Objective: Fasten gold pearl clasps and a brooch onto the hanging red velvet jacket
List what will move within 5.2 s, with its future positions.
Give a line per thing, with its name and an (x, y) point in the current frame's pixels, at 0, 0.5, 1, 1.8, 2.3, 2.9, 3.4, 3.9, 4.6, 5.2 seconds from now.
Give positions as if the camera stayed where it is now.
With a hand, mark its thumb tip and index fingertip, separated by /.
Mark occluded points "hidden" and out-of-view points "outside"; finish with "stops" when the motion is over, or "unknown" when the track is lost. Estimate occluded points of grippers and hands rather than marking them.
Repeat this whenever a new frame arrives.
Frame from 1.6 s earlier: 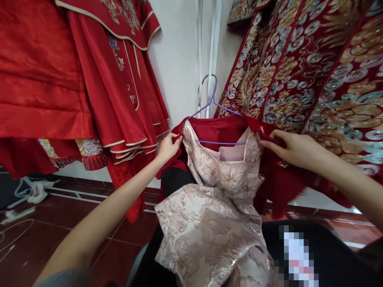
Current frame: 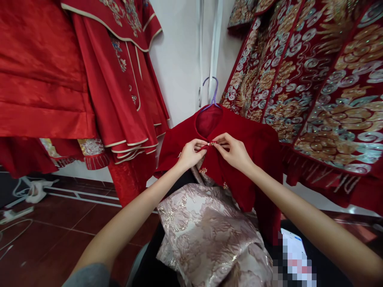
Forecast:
left hand: (207, 150)/(207, 145) (210, 147)/(209, 144) (209, 146)/(212, 144) (204, 143)/(205, 142) (204, 153)/(205, 152) (203, 162)/(203, 159) (207, 169)/(205, 160) (187, 158)/(184, 150) (188, 160)/(187, 153) (189, 157)/(188, 152)
right hand: (215, 144)/(214, 143) (212, 144)/(214, 142) (210, 145)/(216, 135) (218, 169)/(219, 157) (226, 169)/(227, 161) (214, 168)/(216, 159) (207, 171)/(214, 169) (216, 169)/(222, 168) (200, 160)/(195, 154) (193, 155)/(191, 153)

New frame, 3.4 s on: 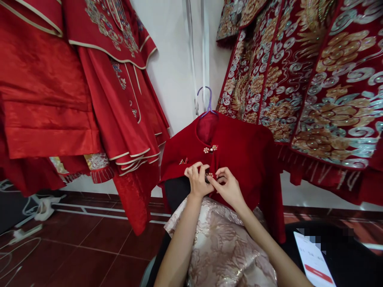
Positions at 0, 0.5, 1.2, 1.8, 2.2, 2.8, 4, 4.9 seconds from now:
left hand: (210, 175)/(207, 166) (189, 165)/(185, 157) (190, 167)/(189, 160) (191, 163)/(190, 159) (193, 164)/(193, 161) (176, 171)/(172, 171) (187, 191)/(190, 188) (191, 193)/(190, 189)
right hand: (209, 177)/(216, 175) (218, 174)/(224, 173) (201, 166)/(196, 161) (195, 161)/(192, 160) (194, 160)/(193, 159) (210, 182)/(212, 179) (197, 189)/(199, 188) (196, 188)/(197, 187)

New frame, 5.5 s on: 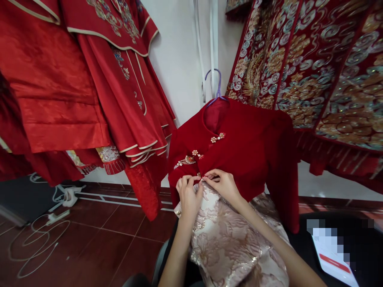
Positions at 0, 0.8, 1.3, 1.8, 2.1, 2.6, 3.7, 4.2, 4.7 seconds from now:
left hand: (199, 183)/(200, 179) (202, 183)/(201, 177) (202, 183)/(202, 180) (203, 182)/(201, 180) (201, 160)/(204, 161) (200, 157)/(202, 155) (224, 138)/(222, 137) (225, 139)/(223, 137) (222, 137)/(222, 135)
right hand: (205, 177)/(205, 177) (214, 176)/(213, 176) (208, 181)/(209, 179) (209, 184)/(212, 182) (226, 188)/(228, 184) (220, 188)/(222, 185) (262, 186)/(252, 183) (255, 185)/(246, 181) (224, 148)/(222, 137)

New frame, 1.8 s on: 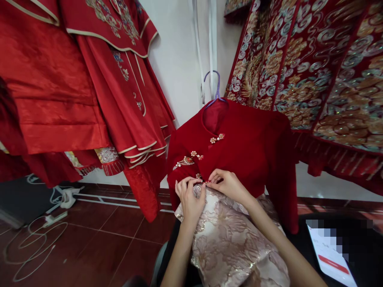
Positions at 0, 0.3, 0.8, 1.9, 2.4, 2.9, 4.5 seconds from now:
red velvet jacket: (230, 148) (230, 148) (230, 148) (236, 151) (236, 149) (233, 147) (238, 135)
left hand: (201, 184)/(200, 182) (199, 162)/(203, 162) (199, 158)/(201, 156) (222, 139)/(220, 139) (223, 140)/(221, 138) (221, 138)/(221, 136) (184, 139)/(174, 138)
right hand: (208, 185)/(210, 183) (224, 189)/(227, 185) (218, 190)/(220, 187) (260, 188)/(250, 184) (253, 187)/(244, 182) (222, 150)/(221, 138) (261, 106)/(262, 118)

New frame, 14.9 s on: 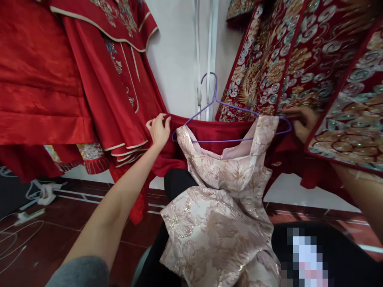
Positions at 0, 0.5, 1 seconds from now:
red velvet jacket: (221, 136) (223, 136) (227, 146)
left hand: (169, 118)/(167, 117) (179, 135)/(174, 133) (214, 141)/(210, 137)
right hand: (294, 120)/(284, 110) (276, 119)/(284, 116) (214, 156)/(215, 159)

